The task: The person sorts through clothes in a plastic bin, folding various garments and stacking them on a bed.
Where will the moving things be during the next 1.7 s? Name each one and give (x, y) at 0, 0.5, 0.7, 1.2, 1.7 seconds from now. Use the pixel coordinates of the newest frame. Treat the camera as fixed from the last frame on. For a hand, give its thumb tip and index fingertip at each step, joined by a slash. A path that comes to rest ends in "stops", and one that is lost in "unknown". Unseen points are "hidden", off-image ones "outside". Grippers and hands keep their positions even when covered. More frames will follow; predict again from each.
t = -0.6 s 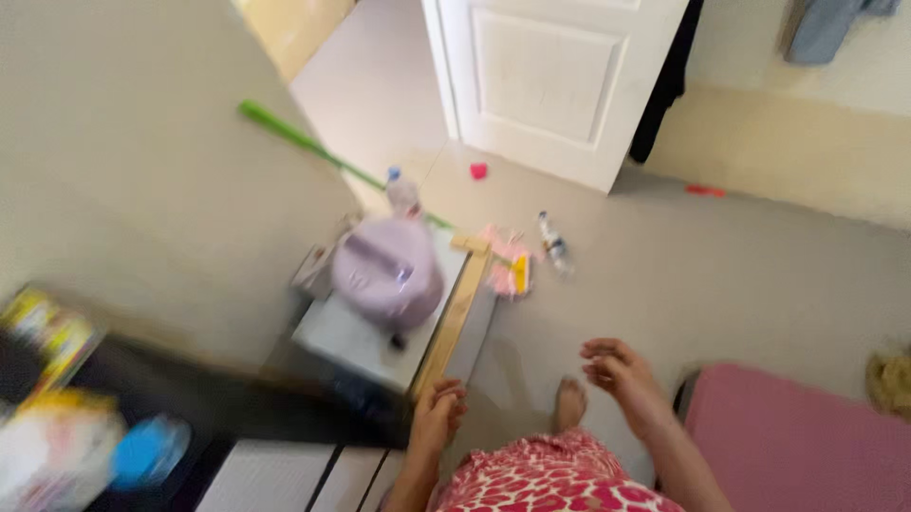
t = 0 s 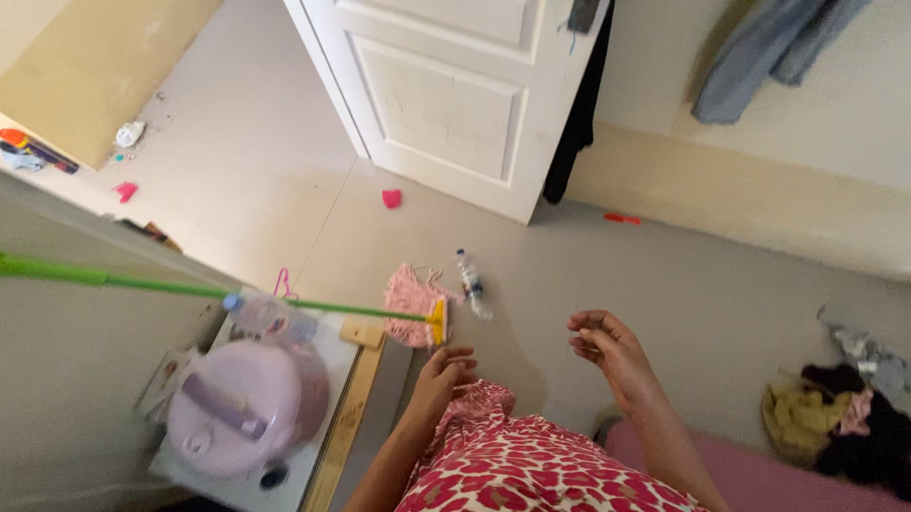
left hand: (460, 363)/(470, 350) (499, 251)/(505, 247) (479, 216)/(487, 210) (358, 285)/(364, 278) (322, 302)/(326, 295)
right hand: (586, 332)/(576, 323) (591, 273)/(581, 271) (556, 238)/(547, 238) (415, 197)/(408, 200) (384, 217)/(379, 222)

